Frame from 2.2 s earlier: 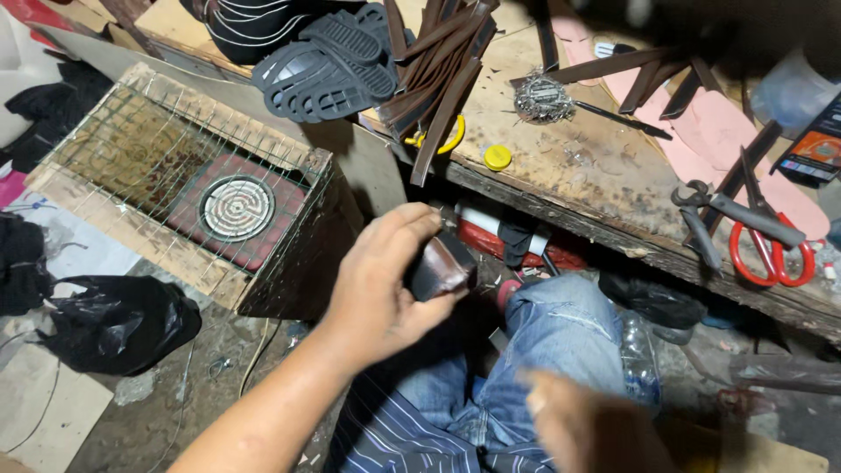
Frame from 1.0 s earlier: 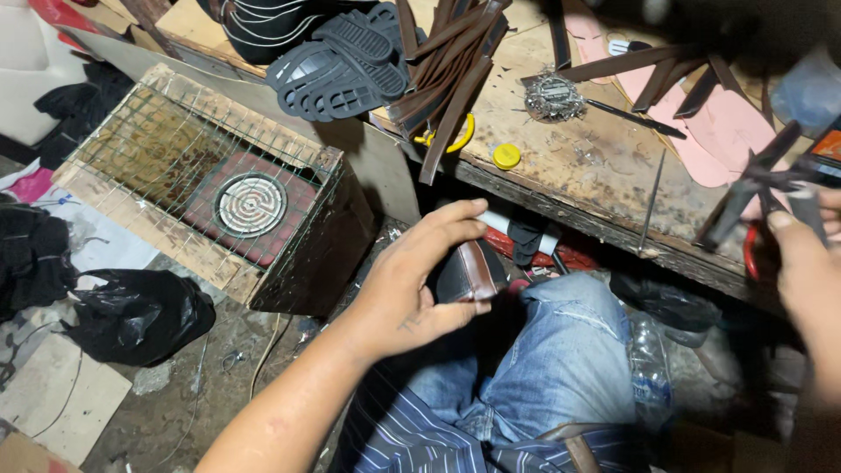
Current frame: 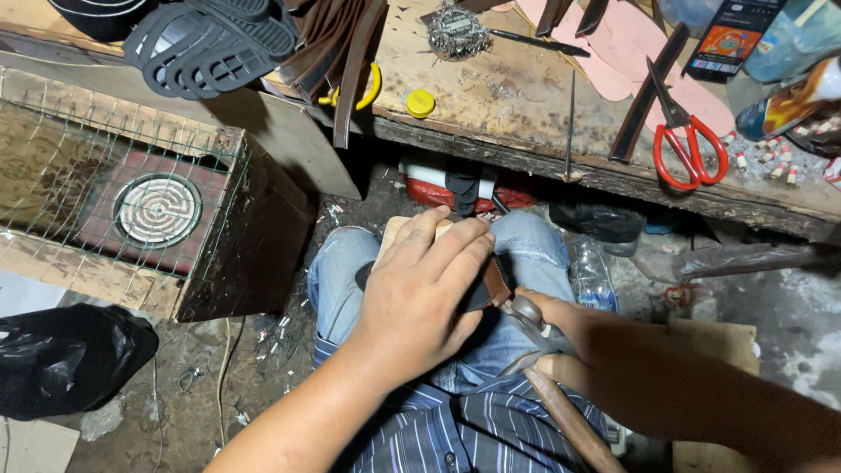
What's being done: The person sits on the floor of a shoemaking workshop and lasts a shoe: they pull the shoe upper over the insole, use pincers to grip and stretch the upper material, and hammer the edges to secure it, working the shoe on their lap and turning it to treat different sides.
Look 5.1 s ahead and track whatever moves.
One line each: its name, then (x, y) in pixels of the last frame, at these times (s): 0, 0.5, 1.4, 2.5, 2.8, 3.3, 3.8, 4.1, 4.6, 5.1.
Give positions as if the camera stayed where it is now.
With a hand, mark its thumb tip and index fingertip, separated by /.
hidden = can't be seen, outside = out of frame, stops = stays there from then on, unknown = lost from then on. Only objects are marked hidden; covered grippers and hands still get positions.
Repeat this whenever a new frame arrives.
black shoe with brown trim on a wooden last: (476, 279) (468, 259) (420, 207) (428, 277) (454, 287) (416, 252) (422, 296) (425, 302) (448, 305) (449, 304)
metal pincers with grey handles: (536, 328) (519, 292) (458, 274) (496, 330) (668, 226) (476, 317) (500, 344) (493, 346) (502, 357) (502, 352)
left hand: (477, 311)/(488, 236) (468, 286)/(473, 205) (428, 235)/(431, 181) (425, 306)/(437, 261) (480, 336)/(514, 302) (414, 278)/(429, 221) (419, 329)/(447, 279) (417, 327)/(448, 284) (443, 339)/(472, 294) (456, 329)/(476, 287)
right hand: (542, 366)/(518, 299) (497, 315)/(498, 272) (466, 305)/(429, 280) (512, 358)/(480, 339) (616, 276)/(575, 222) (483, 329)/(443, 302) (509, 369)/(481, 357) (506, 379)/(485, 366) (530, 391)/(504, 370) (530, 384)/(499, 362)

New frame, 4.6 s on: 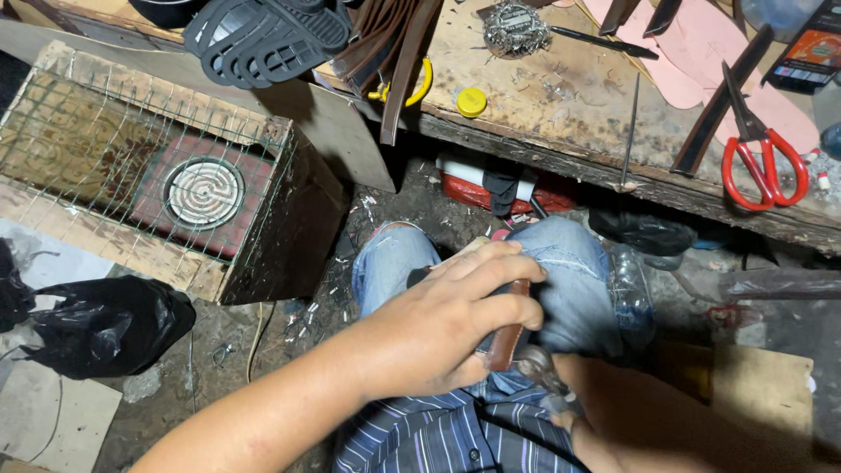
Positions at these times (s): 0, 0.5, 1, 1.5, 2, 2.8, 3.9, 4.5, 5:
black shoe with brown trim on a wooden last: (499, 328) (500, 327) (486, 216) (510, 264) (518, 265) (530, 263) (511, 262) (509, 265) (479, 306)
metal pincers with grey handles: (549, 384) (550, 379) (529, 249) (579, 335) (588, 343) (594, 359) (580, 336) (553, 353) (531, 361)
left hand: (491, 363)/(529, 322) (505, 353)/(533, 313) (483, 248)/(505, 189) (564, 289)/(597, 248) (567, 292)/(599, 264) (571, 298)/(593, 237) (551, 301)/(578, 240) (498, 298)/(528, 214) (486, 324)/(472, 258)
right hand: (574, 420)/(545, 392) (575, 413)/(541, 384) (502, 261)/(512, 249) (573, 321)/(547, 313) (586, 336)/(556, 324) (584, 349)/(551, 325) (565, 336)/(549, 328) (546, 382)/(520, 332) (531, 395)/(518, 329)

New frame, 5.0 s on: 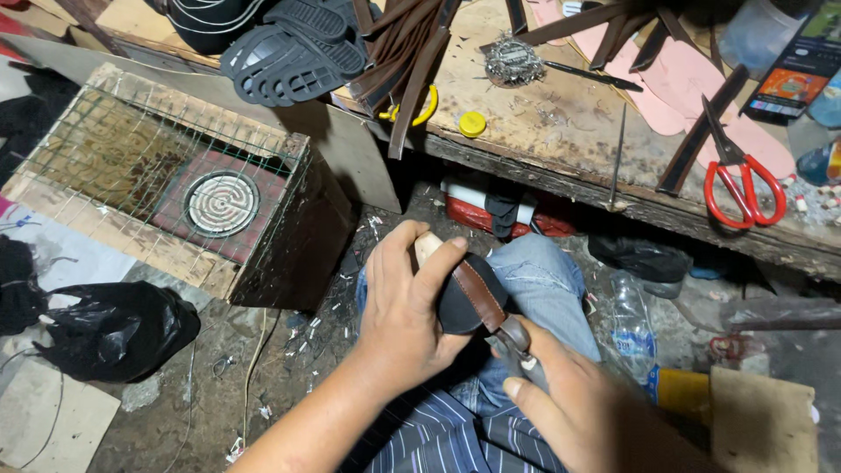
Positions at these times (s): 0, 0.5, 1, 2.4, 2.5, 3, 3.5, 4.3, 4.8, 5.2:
black shoe with brown trim on a wooden last: (467, 289) (481, 299) (458, 263) (503, 257) (502, 258) (499, 242) (480, 207) (433, 318) (433, 312) (431, 322)
metal pincers with grey handles: (519, 355) (538, 361) (523, 318) (558, 325) (563, 316) (563, 293) (535, 265) (463, 221) (497, 297) (535, 292)
left hand: (475, 312)/(458, 238) (491, 320)/(479, 255) (460, 295)/(445, 210) (499, 298)/(526, 212) (497, 299)/(524, 210) (493, 288)/(512, 190) (488, 202)/(483, 126) (417, 235)/(427, 217) (400, 252)/(399, 221) (413, 303)/(427, 270)
right hand: (517, 387)/(507, 325) (543, 397)/(534, 336) (506, 338)/(516, 304) (548, 353)/(550, 316) (550, 349)/(551, 315) (547, 322)/(540, 302) (524, 274)/(515, 258) (451, 233)/(461, 212) (467, 282)/(463, 270) (491, 307)/(488, 286)

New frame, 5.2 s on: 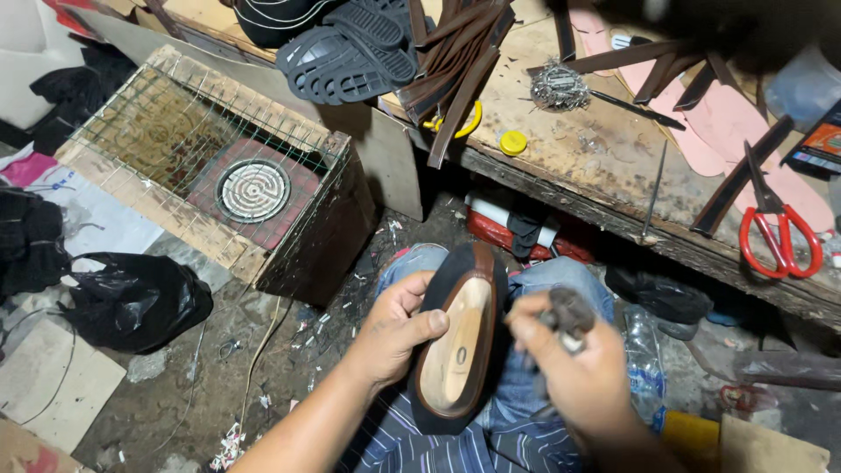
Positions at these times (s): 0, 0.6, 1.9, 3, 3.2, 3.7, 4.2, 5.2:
black shoe with brown trim on a wooden last: (459, 338) (479, 378) (454, 299) (510, 321) (521, 283) (538, 265) (542, 279) (465, 356)
metal pincers with grey handles: (568, 322) (573, 341) hidden hidden hidden (598, 339) stops
left hand: (445, 317)/(458, 285) (469, 405)/(485, 358) (465, 340)/(421, 294) (511, 343)/(500, 261) (511, 313)/(486, 230) (507, 298)/(511, 218) (514, 299)/(511, 227) (466, 376)/(472, 281)
right hand: (519, 330)/(517, 309) (536, 383)/(519, 315) (502, 331)/(508, 293) (552, 284)/(528, 276) (587, 252)/(556, 254) (581, 197)/(565, 244) (609, 212)/(578, 256) (529, 334)/(514, 280)

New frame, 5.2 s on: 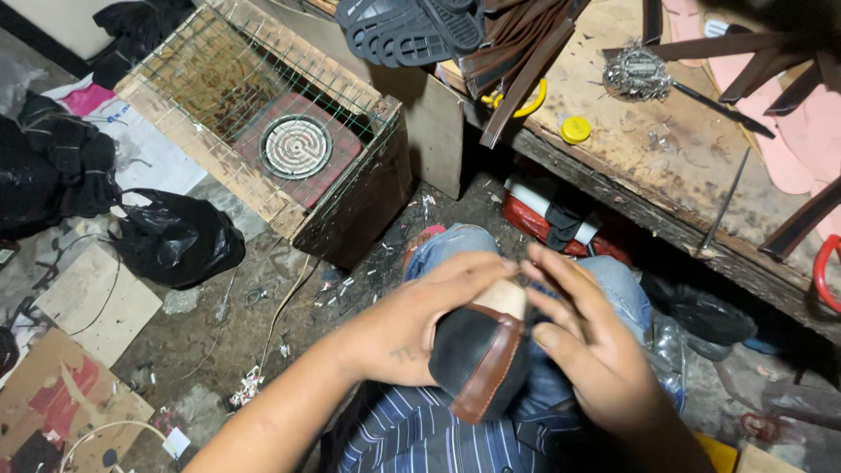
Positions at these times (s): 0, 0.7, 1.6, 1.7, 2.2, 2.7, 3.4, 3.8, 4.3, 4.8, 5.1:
black shoe with brown trim on a wooden last: (481, 352) (477, 317) (485, 340) (485, 341) (450, 269) (522, 280) (525, 283) (518, 283) (516, 283) (515, 276) (519, 271)
metal pincers with grey handles: (624, 354) (624, 354) (624, 354) (624, 354) (624, 354) (624, 354) (600, 352) (589, 346) (504, 341) (498, 323) (500, 318)
left hand: (478, 373)/(500, 275) (475, 302)/(483, 280) (490, 336)/(500, 308) (490, 335)/(500, 308) (395, 231)/(408, 246) (470, 305)/(459, 256) (468, 298)/(477, 259) (460, 281)/(456, 276) (460, 311)/(474, 281) (460, 306)/(474, 272) (464, 295)/(482, 262)
right hand: (551, 338)/(544, 279) (534, 312)/(538, 269) (492, 376)/(506, 308) (490, 373)/(503, 311) (489, 383)/(514, 288) (582, 303)/(575, 260) (594, 377)/(615, 345) (568, 379)/(565, 320) (501, 371)/(497, 319) (495, 336)/(507, 308) (501, 340)/(513, 317)

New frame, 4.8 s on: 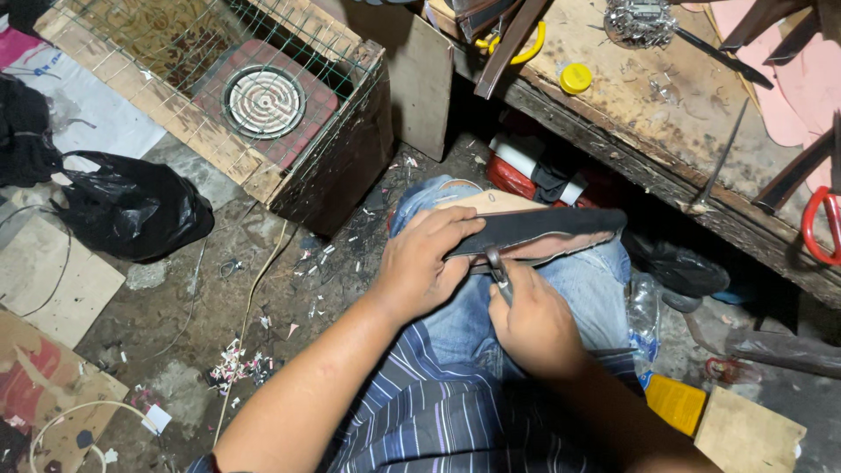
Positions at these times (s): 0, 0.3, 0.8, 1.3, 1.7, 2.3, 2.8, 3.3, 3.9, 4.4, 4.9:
black shoe with brown trim on a wooden last: (519, 229) (522, 223) (531, 227) (533, 230) (532, 221) (542, 228) (547, 229) (555, 221) (550, 223) (564, 216) (565, 220)
metal pincers with grey handles: (501, 279) (502, 272) (501, 274) (513, 283) (509, 265) (565, 262) (564, 265) (594, 252) (596, 248) (604, 273) (619, 250)
left hand: (461, 262)/(476, 226) (464, 251)/(483, 216) (478, 243)/(483, 199) (471, 261)/(502, 216) (491, 234)/(501, 199) (497, 257)/(508, 205) (503, 253)/(513, 204) (535, 240)/(528, 197) (531, 242)/(521, 199) (554, 225)/(552, 191) (563, 229)/(559, 197)
right hand: (494, 293)/(505, 264) (498, 297)/(509, 274) (504, 304)/(515, 288) (508, 312)/(518, 294) (514, 294)/(522, 282) (562, 287)/(581, 279) (550, 302)/(574, 285) (564, 276)/(585, 260) (571, 277)/(584, 259) (566, 285)/(546, 264) (581, 275)/(577, 251)

